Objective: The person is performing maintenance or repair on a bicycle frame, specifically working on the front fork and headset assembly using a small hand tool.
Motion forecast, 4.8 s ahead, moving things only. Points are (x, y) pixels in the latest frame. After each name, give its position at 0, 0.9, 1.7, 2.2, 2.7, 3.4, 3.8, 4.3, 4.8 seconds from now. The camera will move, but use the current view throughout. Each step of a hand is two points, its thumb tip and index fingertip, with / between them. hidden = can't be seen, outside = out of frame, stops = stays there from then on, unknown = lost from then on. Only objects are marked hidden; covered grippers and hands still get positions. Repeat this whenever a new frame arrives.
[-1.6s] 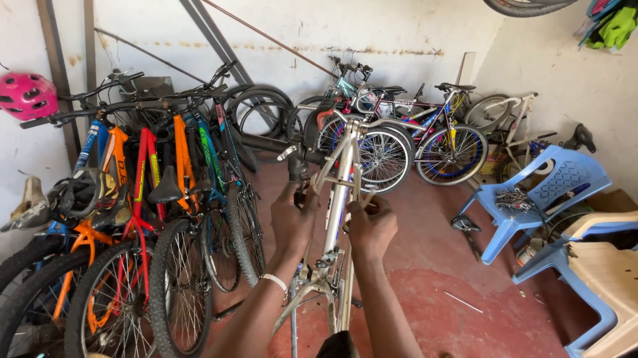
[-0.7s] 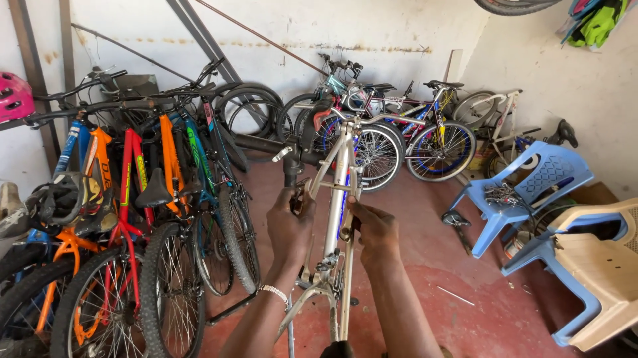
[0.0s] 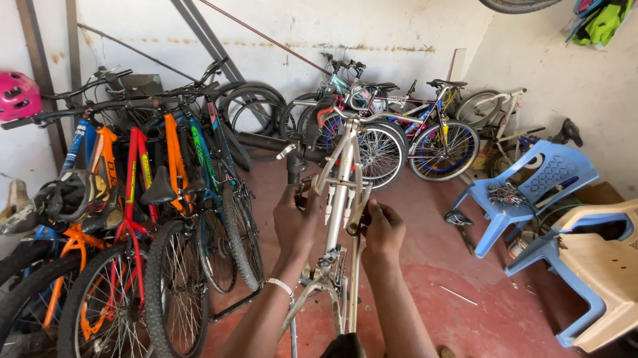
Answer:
left hand: (315, 190)/(314, 188) (312, 188)/(314, 189) (324, 213)/(324, 187) (326, 197)/(315, 177) (318, 198)/(310, 176) (319, 193)/(300, 181) (320, 196)/(304, 188) (319, 195)/(304, 188) (304, 194)/(316, 194)
right hand: (371, 200)/(366, 206) (366, 203)/(366, 196) (345, 255)/(358, 223) (342, 234)/(366, 219) (344, 219)/(360, 186) (362, 232)/(350, 223) (366, 228)/(350, 230) (365, 227)/(350, 229) (362, 229)/(345, 233)

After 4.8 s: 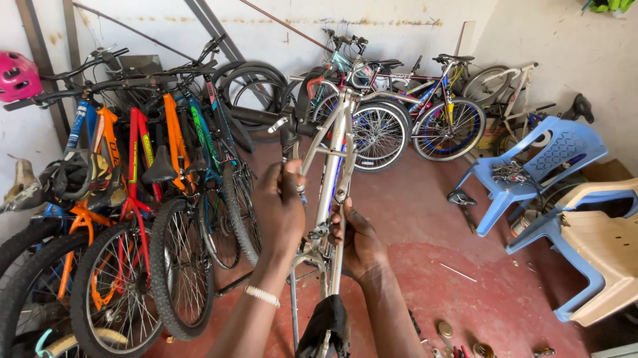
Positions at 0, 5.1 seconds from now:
blue and silver bicycle frame with fork and handlebar: (330, 179) (382, 69)
left hand: (291, 164)/(304, 165) (382, 87)/(382, 109)
right hand: (352, 202)/(336, 206) (353, 111)/(349, 115)

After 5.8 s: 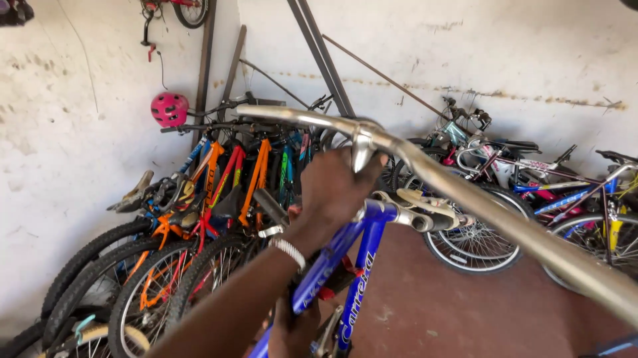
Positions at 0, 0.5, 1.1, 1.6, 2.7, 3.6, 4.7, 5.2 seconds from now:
blue and silver bicycle frame with fork and handlebar: (361, 224) (343, 236) (339, 244) (374, 240) (378, 221) (405, 234) (394, 232) (391, 233)
black cloth rag: hidden outside (371, 329) (423, 303) (450, 211) (508, 218) (445, 236) (455, 245)
left hand: (378, 162)/(359, 184) (350, 188)/(341, 198) (326, 196)/(319, 199) (328, 196)/(312, 214) (369, 288)/(357, 299) (483, 254)/(475, 246) (407, 249)/(403, 253) (404, 248)/(401, 252)
right hand: (283, 295)/(285, 284) (276, 319)/(290, 285) (380, 304)/(375, 303) (451, 279)/(453, 276) (424, 217)/(406, 196) (488, 211)/(471, 210) (415, 224)/(411, 216) (412, 228)/(406, 213)

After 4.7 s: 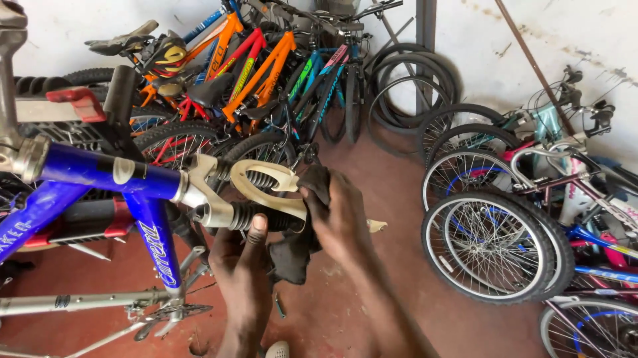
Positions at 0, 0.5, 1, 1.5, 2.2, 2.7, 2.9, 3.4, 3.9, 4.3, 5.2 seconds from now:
blue and silver bicycle frame with fork and handlebar: (140, 181) (140, 180) (144, 176) (138, 175) (133, 175) (127, 175) (132, 171) (138, 179) (154, 186) (152, 183) (144, 196)
black cloth rag: (299, 234) (315, 255) (313, 226) (335, 223) (330, 228) (312, 248) (308, 265) (306, 264) (319, 255) (318, 257) (318, 266)
left hand: (257, 222)/(260, 223) (258, 218)/(262, 221) (259, 222)/(268, 226) (252, 218)/(263, 220) (244, 214)/(236, 227) (226, 194)/(228, 182) (230, 206)/(231, 182) (204, 195)/(223, 199) (217, 188)/(236, 208) (207, 189)/(226, 206) (287, 226)/(314, 214)
right hand: (307, 196)/(311, 183) (309, 200)/(310, 176) (311, 202)/(309, 189) (364, 184)/(355, 185) (341, 200)/(343, 195) (289, 241)/(299, 209) (287, 248)/(294, 217) (312, 236)/(305, 218) (316, 193)/(324, 190) (315, 188)/(327, 187) (319, 241)/(326, 210)

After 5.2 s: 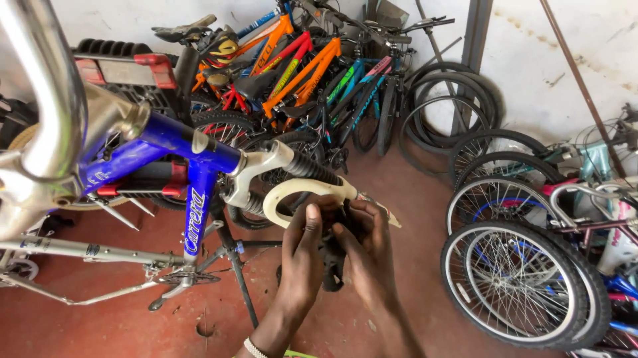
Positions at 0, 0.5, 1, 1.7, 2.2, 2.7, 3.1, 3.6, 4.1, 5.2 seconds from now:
blue and silver bicycle frame with fork and handlebar: (202, 154) (211, 147) (212, 146) (203, 144) (204, 144) (204, 145) (206, 143) (206, 142) (202, 140) (198, 129)
black cloth rag: (334, 254) (339, 236) (352, 242) (330, 260) (326, 260) (327, 264) (328, 262) (328, 257) (328, 255) (298, 260)
small metal hand tool: hidden hidden (371, 196) (336, 212) (332, 215) (332, 217) (333, 211) (335, 208) (370, 204) (380, 204)
left hand: (312, 210)/(337, 205) (305, 199)/(330, 192) (349, 231)/(344, 206) (336, 226)/(343, 219) (335, 227)/(342, 220) (336, 224)/(340, 212) (338, 222)/(342, 209) (338, 214)/(341, 210) (339, 213)/(343, 211) (301, 233)/(310, 209)
right hand: (338, 231)/(349, 204) (327, 232)/(327, 224) (372, 210)/(362, 213) (344, 223)/(341, 209) (341, 224)/(340, 212) (339, 217)/(333, 211) (340, 216)/(335, 210) (340, 211)/(334, 206) (350, 215)/(354, 210) (370, 199)/(347, 205)

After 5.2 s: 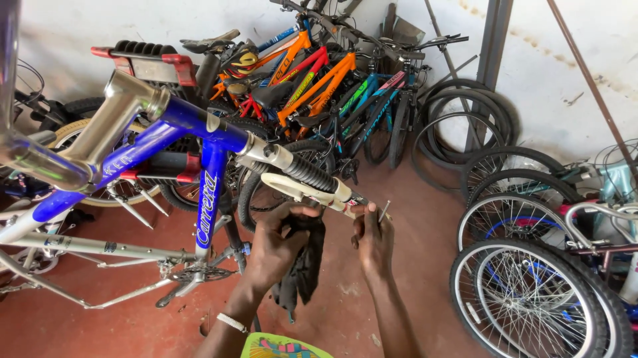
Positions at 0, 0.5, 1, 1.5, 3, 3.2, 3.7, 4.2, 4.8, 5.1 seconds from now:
black cloth rag: (302, 261) (314, 258) (329, 259) (323, 261) (327, 261) (326, 269) (304, 287) (311, 254) (315, 280) (315, 276)
small metal hand tool: (384, 211) (362, 185) (356, 185) (357, 188) (364, 189) (361, 191) (367, 188) (368, 190) (365, 202) (371, 191)
left hand: (306, 235)/(316, 212) (313, 211)/(302, 204) (300, 208)/(306, 217) (308, 216)/(304, 216) (303, 214)/(304, 212) (304, 213)/(305, 211) (311, 220)/(317, 218) (317, 223)/(315, 228) (308, 217)/(316, 220) (314, 216)/(317, 224)
right hand: (374, 205)/(352, 211) (350, 182)/(345, 203) (350, 185)/(341, 212) (349, 188)/(338, 205) (359, 189)/(343, 208) (355, 190)/(342, 208) (358, 191)/(345, 203) (355, 192)/(347, 204) (351, 200)/(358, 195) (355, 189)/(357, 199)

